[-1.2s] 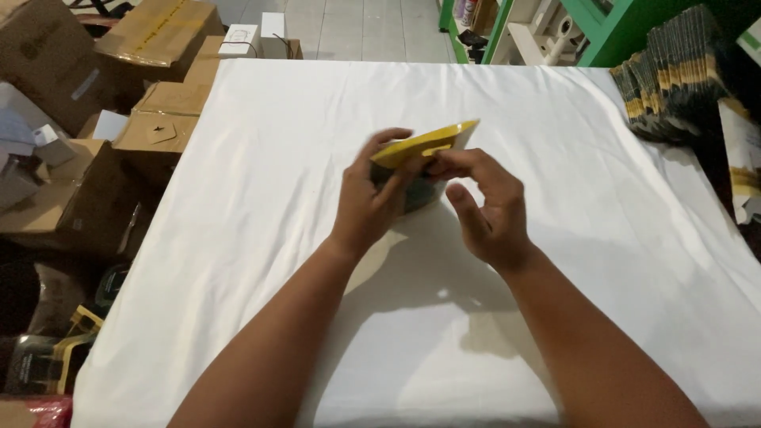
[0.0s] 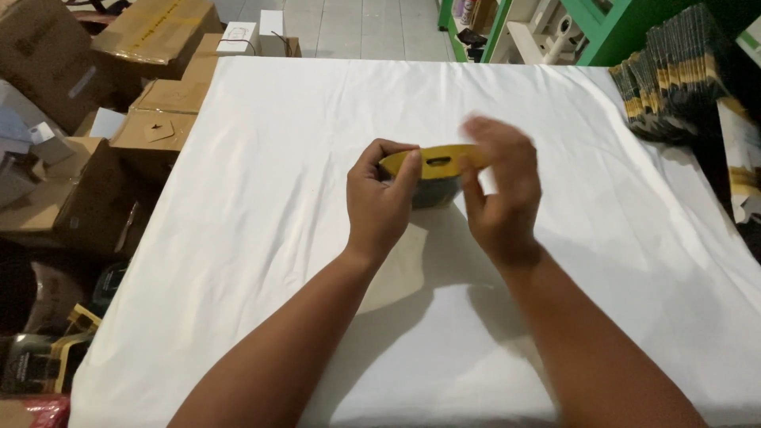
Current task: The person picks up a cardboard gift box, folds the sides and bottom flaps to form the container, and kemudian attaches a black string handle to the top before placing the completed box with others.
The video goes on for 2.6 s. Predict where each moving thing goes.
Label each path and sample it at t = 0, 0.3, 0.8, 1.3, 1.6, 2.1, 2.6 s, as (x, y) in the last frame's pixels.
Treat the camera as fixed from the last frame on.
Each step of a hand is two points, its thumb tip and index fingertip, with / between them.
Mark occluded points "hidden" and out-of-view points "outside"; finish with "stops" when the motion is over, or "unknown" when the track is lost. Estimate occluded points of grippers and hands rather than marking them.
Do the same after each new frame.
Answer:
green and yellow cardboard gift box: (428, 175) (426, 177) (432, 173) (438, 185) (448, 199) (449, 188) (439, 134)
left hand: (418, 154)/(417, 155) (429, 159)/(431, 144) (426, 170)/(416, 158) (440, 194)/(430, 182) (438, 199)/(441, 168) (421, 186)/(420, 154) (439, 171)/(403, 121)
right hand: (460, 159)/(457, 137) (439, 167)/(429, 141) (453, 162)/(466, 151) (449, 165)/(456, 168) (469, 162)/(470, 144) (522, 120)/(523, 83) (446, 157)/(469, 129)

